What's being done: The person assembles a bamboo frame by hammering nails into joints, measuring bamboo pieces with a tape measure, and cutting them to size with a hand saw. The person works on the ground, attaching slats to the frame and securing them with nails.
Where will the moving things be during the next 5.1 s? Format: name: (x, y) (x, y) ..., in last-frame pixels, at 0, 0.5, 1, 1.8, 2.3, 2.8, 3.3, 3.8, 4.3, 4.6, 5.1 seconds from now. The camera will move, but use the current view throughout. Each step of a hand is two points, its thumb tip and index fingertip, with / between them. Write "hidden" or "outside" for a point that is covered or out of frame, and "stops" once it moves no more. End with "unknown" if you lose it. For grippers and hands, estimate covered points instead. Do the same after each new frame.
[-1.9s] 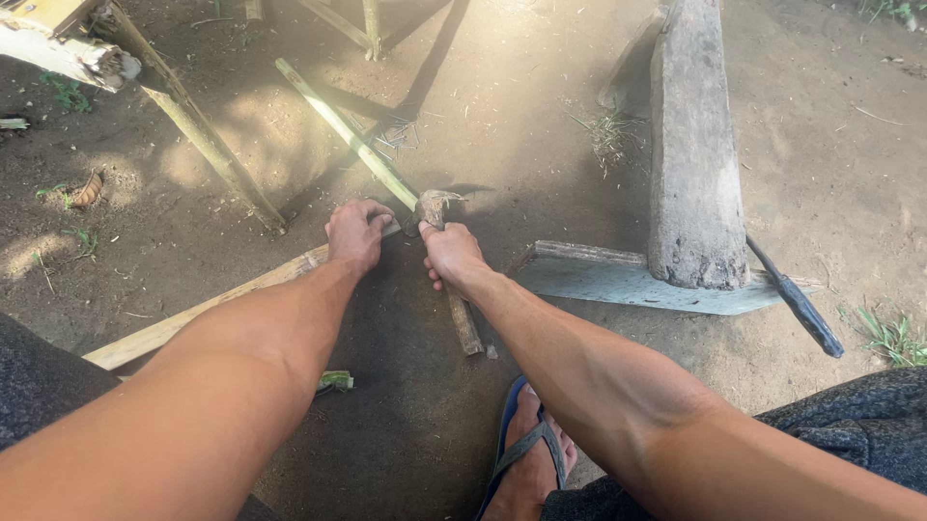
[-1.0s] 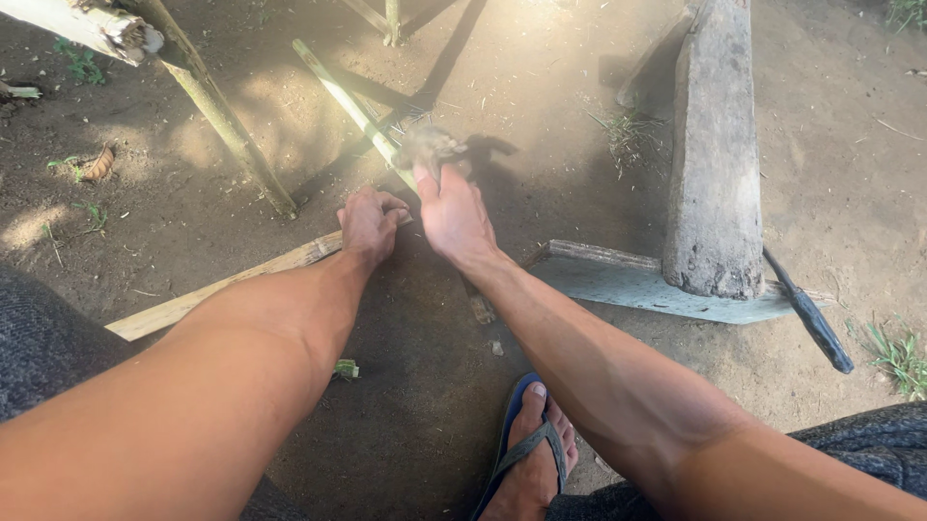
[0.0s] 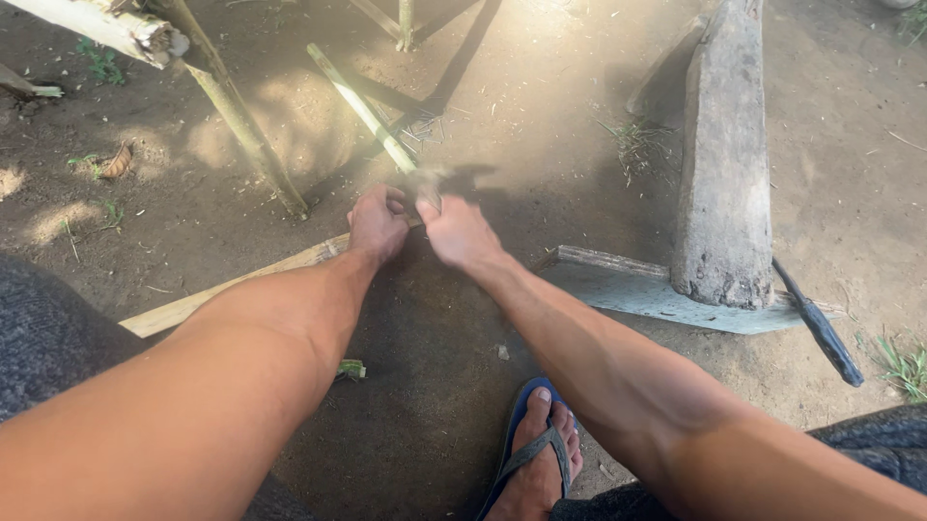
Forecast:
claw hammer with wooden handle: (453, 227) (456, 243) (456, 236) (449, 215) (470, 250) (479, 264) (476, 255) (463, 267) (356, 304) (366, 316) (462, 390)
flat split bamboo slat: (271, 272) (267, 275) (270, 272) (253, 288) (365, 231) (365, 231) (365, 231) (315, 262) (262, 296) (281, 281) (384, 338)
left hand: (399, 218)/(401, 199) (405, 216)/(401, 201) (403, 216)/(401, 205) (389, 237)/(383, 220) (388, 195)/(380, 188) (412, 134)/(416, 132) (416, 127)/(416, 123) (406, 215)/(404, 207) (281, 305)/(284, 282) (293, 289)/(302, 273) (393, 316)/(387, 314)
right hand: (416, 187)/(429, 210) (426, 207)/(439, 211) (425, 200)/(443, 213) (420, 191)/(441, 198) (451, 220)/(461, 230) (465, 213)/(483, 223) (462, 210)/(475, 223) (444, 234)/(461, 235) (328, 268)/(344, 263) (348, 276)/(366, 277) (452, 353)/(469, 343)

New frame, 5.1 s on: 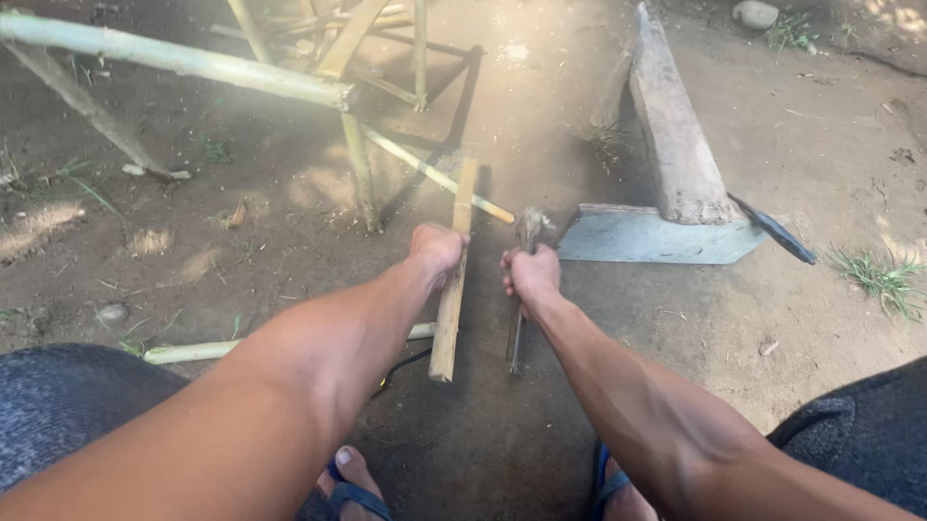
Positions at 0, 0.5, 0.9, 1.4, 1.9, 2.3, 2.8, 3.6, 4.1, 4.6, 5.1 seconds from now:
claw hammer with wooden handle: (523, 282) (551, 313) (566, 309) (500, 275) (493, 298) (506, 312) (508, 307) (510, 287) (506, 272) stops
flat split bamboo slat: (455, 269) (503, 292) (422, 279) (336, 289) (340, 302) (337, 294) (321, 292) stops
left hand: (468, 237)/(459, 243) (500, 269)/(497, 271) (421, 275)/(425, 279) (357, 280)/(355, 280) (386, 283)/(370, 280) (448, 262)/(444, 262) (456, 260)/(451, 259) (458, 268)/(458, 263) (456, 271)/(458, 267) stops
right hand: (512, 255)/(521, 249) (526, 278)/(527, 283) (537, 274)/(535, 285) (472, 246)/(476, 249) (469, 276)/(472, 279) (487, 286)/(491, 290) (481, 281)/(488, 288) (492, 254)/(491, 257) (493, 241)/(497, 239) stops

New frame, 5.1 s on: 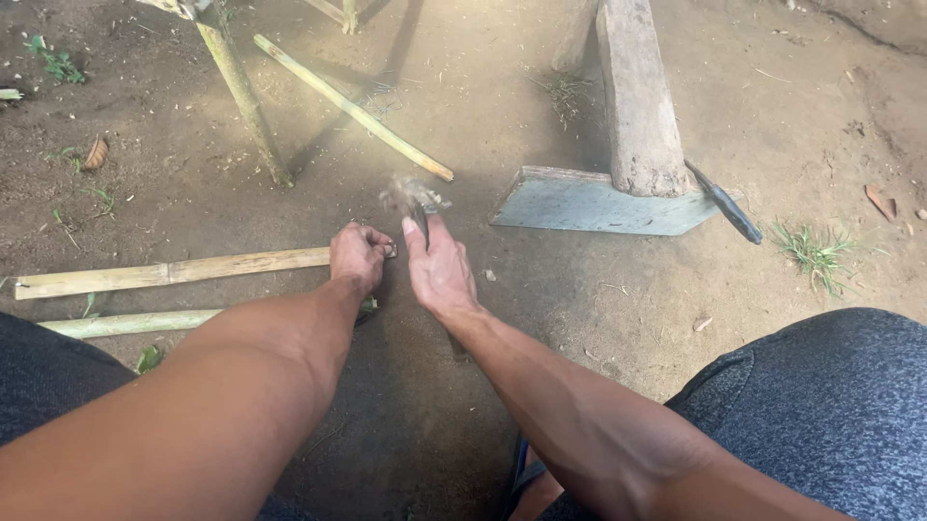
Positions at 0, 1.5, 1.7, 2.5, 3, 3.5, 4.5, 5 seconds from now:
claw hammer with wooden handle: (433, 260) (435, 272) (431, 267) (431, 274) (435, 267) (434, 278) (434, 281) (428, 286)
left hand: (383, 249)/(387, 249) (385, 247)/(386, 244) (385, 247)/(386, 243) (383, 247)/(385, 244) (382, 247)/(383, 243) (382, 250)/(380, 233) (389, 245)/(383, 244) (382, 255)/(376, 233)
right hand: (413, 225)/(423, 220) (413, 229)/(422, 234) (413, 227)/(423, 230) (403, 233)/(420, 232) (410, 230)/(424, 225) (410, 232)/(422, 224) (417, 238)/(439, 238) (405, 242)/(421, 232)

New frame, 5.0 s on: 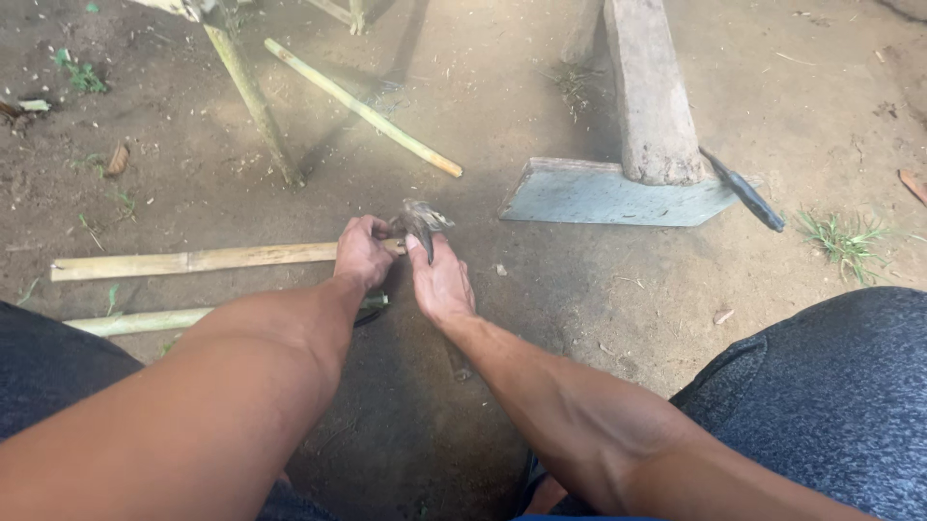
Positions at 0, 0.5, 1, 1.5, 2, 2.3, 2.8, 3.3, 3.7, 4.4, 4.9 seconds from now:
claw hammer with wooden handle: (437, 281) (449, 280) (461, 280) (434, 274) (410, 210) (441, 189) (443, 203) (389, 145) (345, 107) outside outside
flat split bamboo slat: (227, 259) (226, 257) (247, 253) (294, 230) (405, 145) (399, 169) (406, 207) (339, 131) (262, 38) outside outside
left hand: (393, 251)/(387, 230) (394, 249)/(390, 231) (380, 260)/(374, 239) (408, 207)/(407, 187) (456, 113)/(444, 77) (436, 137)/(416, 137) (411, 227)/(391, 236) (337, 159)/(345, 154) (231, 124)/(247, 149) outside outside
right hand: (414, 237)/(430, 227) (421, 245)/(438, 236) (439, 266)/(458, 255) (414, 247)/(420, 248) (391, 170)/(387, 159) (437, 159)/(444, 163) (423, 163)/(427, 170) (359, 89)/(377, 93) (335, 38)/(337, 59) outside outside

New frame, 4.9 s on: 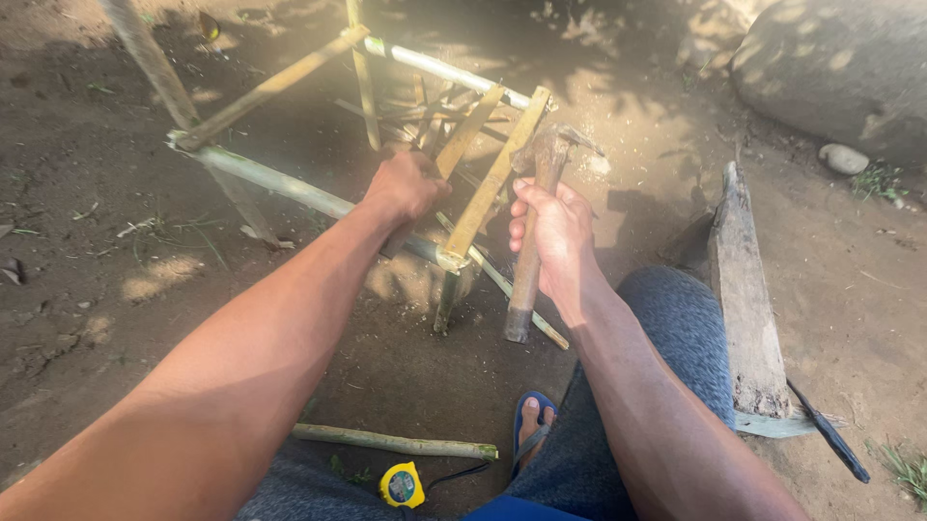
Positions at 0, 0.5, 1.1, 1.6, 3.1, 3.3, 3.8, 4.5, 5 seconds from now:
claw hammer with wooden handle: (536, 229) (562, 200) (569, 185) (544, 194) (506, 209) (503, 211) (508, 210) (526, 246) (525, 243)
flat split bamboo slat: (440, 165) (489, 157) (501, 163) (503, 172) (505, 157) (502, 157) (492, 160) stops
left hand: (449, 188)/(432, 170) (478, 188)/(463, 171) (476, 200)/(454, 180) (347, 202)/(334, 230) (414, 231)/(407, 258) (408, 230)/(401, 256) (381, 233)/(401, 248) (392, 237)/(415, 240) (388, 239)/(411, 252)
right hand: (521, 186)/(519, 188) (546, 169)/(543, 169) (553, 158)/(549, 155) (522, 173)/(513, 171) (477, 201)/(474, 187) (477, 204)/(477, 175) (480, 202)/(474, 188) (486, 240)/(497, 253) (489, 231)/(483, 242)

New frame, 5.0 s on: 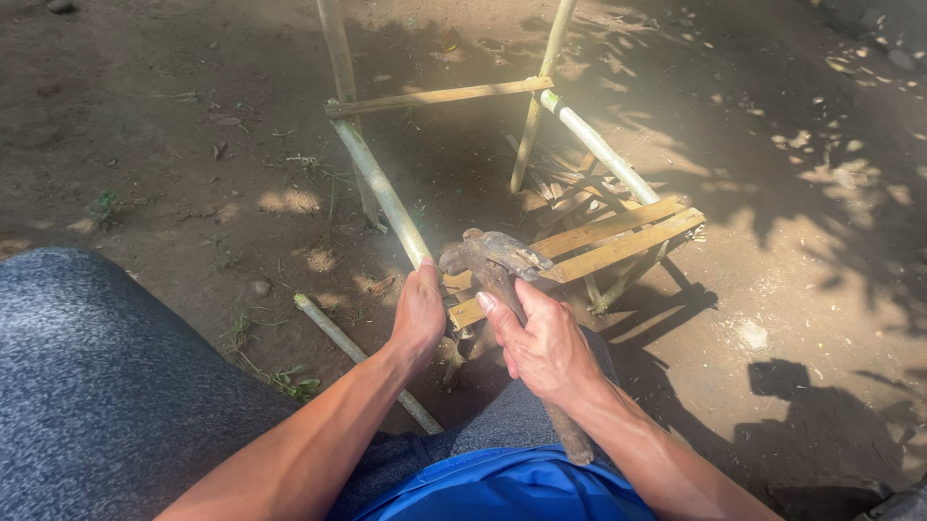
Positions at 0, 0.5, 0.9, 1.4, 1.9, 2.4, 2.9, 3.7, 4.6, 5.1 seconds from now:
claw hammer with wooden handle: (521, 333) (526, 333) (581, 303) (596, 293) (617, 309) (535, 327) (529, 334) (535, 337) (541, 335) (556, 339)
flat split bamboo slat: (562, 243) (565, 242) (570, 241) (565, 235) (581, 240) (568, 244) stops
left hand: (423, 259)/(446, 284) (423, 259)/(443, 282) (433, 257)/(429, 281) (519, 234)/(509, 216) (460, 224)/(446, 204) (424, 261)/(453, 271) (424, 263)/(456, 273) (426, 265)/(462, 275) (426, 266)/(454, 277) (426, 265)/(447, 276)
right hand: (483, 297)/(485, 307) (483, 300)/(487, 312) (554, 252)/(561, 278) (577, 243)/(577, 267) (600, 267)/(588, 276) (494, 291)/(498, 306) (487, 298)/(492, 316) (499, 305)/(502, 303) (501, 301)/(502, 302) (522, 295)/(527, 319)

